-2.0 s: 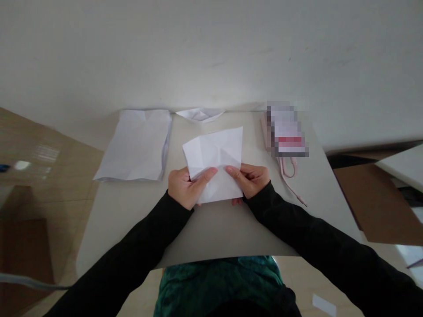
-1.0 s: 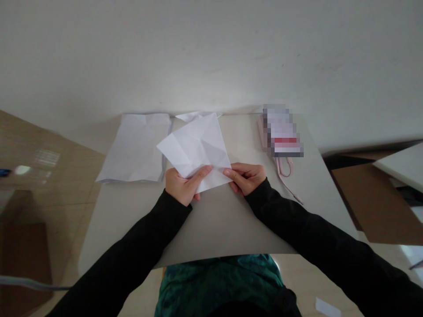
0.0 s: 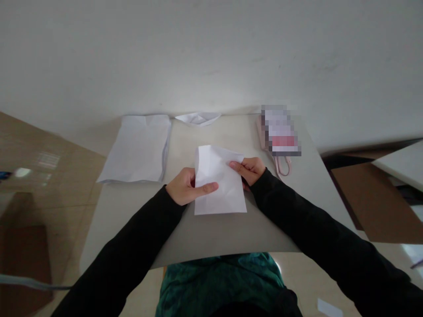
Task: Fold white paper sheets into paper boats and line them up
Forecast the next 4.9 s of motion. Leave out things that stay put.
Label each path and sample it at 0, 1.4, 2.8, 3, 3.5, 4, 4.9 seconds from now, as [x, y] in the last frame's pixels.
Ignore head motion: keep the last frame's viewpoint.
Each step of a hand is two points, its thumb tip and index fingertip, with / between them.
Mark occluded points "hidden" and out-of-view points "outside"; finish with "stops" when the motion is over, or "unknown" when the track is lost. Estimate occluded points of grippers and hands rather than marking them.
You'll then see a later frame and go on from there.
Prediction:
white paper sheet with fold creases: [220, 180] [208, 171] [212, 157] [215, 164] [218, 184] [220, 191] [224, 190]
left hand: [219, 187]/[219, 184] [201, 159]/[203, 173] [214, 173]/[210, 171] [211, 170]/[209, 166] [218, 177]/[216, 177] [217, 176]/[216, 175] [221, 176]/[215, 178]
right hand: [228, 163]/[232, 177] [230, 168]/[217, 163] [231, 163]/[230, 168] [232, 163]/[232, 170] [226, 171]/[227, 177] [224, 177]/[226, 182] [228, 174]/[229, 180]

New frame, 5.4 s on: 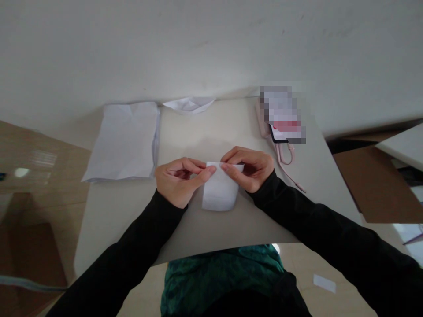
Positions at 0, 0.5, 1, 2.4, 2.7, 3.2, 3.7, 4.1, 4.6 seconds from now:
white paper sheet with fold creases: [221, 185] [222, 185] [222, 179] [220, 181] [214, 176] [214, 173] [212, 172] [209, 167] [199, 159]
left hand: [215, 169]/[203, 177] [212, 170]/[205, 175] [213, 169]/[207, 169] [227, 172]/[218, 160] [218, 166]/[210, 177] [214, 162]/[206, 172] [212, 162]/[206, 171] [207, 157]/[200, 171] [196, 151]/[194, 162]
right hand: [224, 169]/[227, 176] [223, 169]/[227, 176] [224, 159]/[224, 156] [219, 161]/[223, 156] [222, 156]/[224, 159] [222, 159]/[223, 169] [217, 165]/[223, 183] [210, 172]/[225, 193] [204, 179]/[214, 201]

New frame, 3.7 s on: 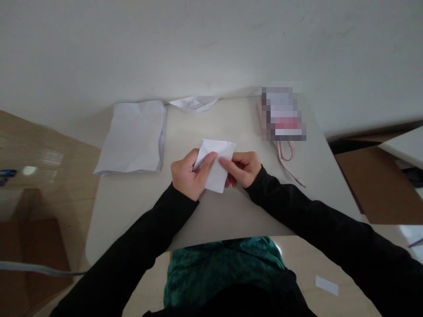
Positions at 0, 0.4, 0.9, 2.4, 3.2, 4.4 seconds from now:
white paper sheet with fold creases: [215, 165] [212, 160] [203, 152] [211, 172] [217, 151] [229, 141]
left hand: [215, 156]/[209, 164] [210, 151]/[203, 165] [200, 143]/[198, 156] [218, 154]/[213, 157] [221, 154]/[216, 159] [222, 152]/[218, 158]
right hand: [220, 157]/[225, 176] [213, 164]/[227, 185] [207, 170]/[217, 193] [219, 158]/[234, 178] [229, 145]/[234, 162] [219, 154]/[224, 175]

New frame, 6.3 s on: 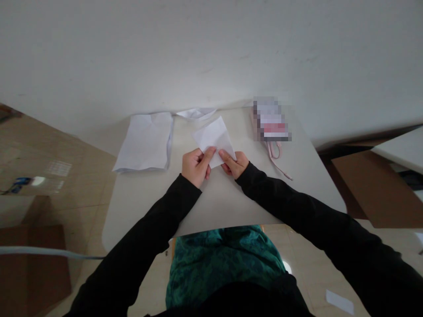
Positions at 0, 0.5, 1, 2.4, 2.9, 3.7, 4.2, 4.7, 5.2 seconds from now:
white paper sheet with fold creases: [215, 142] [213, 147] [212, 147] [210, 149] [220, 137] [218, 141] [209, 174] [206, 176] [202, 172]
left hand: [215, 148]/[211, 164] [207, 143]/[202, 139] [192, 137]/[197, 148] [200, 140]/[200, 137] [221, 161]/[215, 143] [202, 145]/[199, 148] [193, 182]/[182, 170] [207, 201]/[207, 196] [205, 192]/[204, 196]
right hand: [220, 150]/[227, 171] [218, 153]/[228, 171] [218, 153]/[230, 172] [218, 152]/[227, 166] [226, 142]/[227, 158] [228, 150]/[226, 143] [222, 189]/[222, 192] [225, 193]/[221, 191] [216, 175]/[221, 179]

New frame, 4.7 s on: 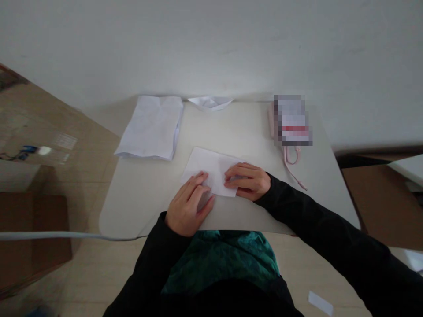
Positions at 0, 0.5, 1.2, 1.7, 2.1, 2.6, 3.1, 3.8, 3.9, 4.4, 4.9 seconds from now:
left hand: [212, 198]/[212, 193] [210, 188]/[208, 193] [205, 198]/[215, 191] [201, 202]/[212, 193] [200, 201]/[212, 193] [203, 201]/[212, 185] [206, 202]/[216, 186] [211, 194]/[220, 185] [213, 190]/[219, 185] [215, 188]/[221, 182] [215, 188]/[222, 181]
right hand: [231, 192]/[227, 189] [225, 172]/[228, 176] [221, 163]/[226, 172] [219, 162]/[226, 170] stops

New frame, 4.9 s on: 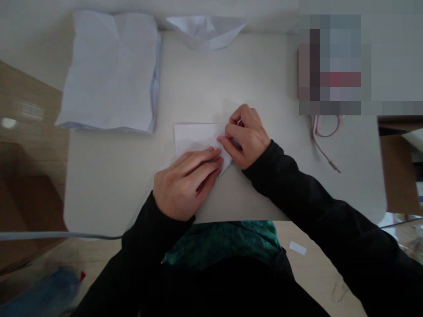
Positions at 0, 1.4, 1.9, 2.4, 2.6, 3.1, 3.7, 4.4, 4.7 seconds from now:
white paper sheet with fold creases: [207, 147] [213, 146] [214, 147] [213, 149] [214, 148] [211, 149] [201, 163] [204, 175] [204, 175]
left hand: [217, 173]/[227, 164] [218, 170]/[223, 166] [214, 174]/[224, 167] [211, 176]/[225, 166] [211, 177]/[225, 167] [212, 177]/[226, 167] [220, 213]/[219, 178] [210, 201]/[202, 198] [210, 193]/[197, 193]
right hand: [219, 136]/[226, 144] [255, 151]/[250, 141] [222, 183]/[222, 192] [243, 182]/[225, 176] [238, 183]/[221, 177] [255, 148]/[246, 145] [242, 159]/[228, 163] [229, 190]/[224, 192] [232, 205]/[225, 205]

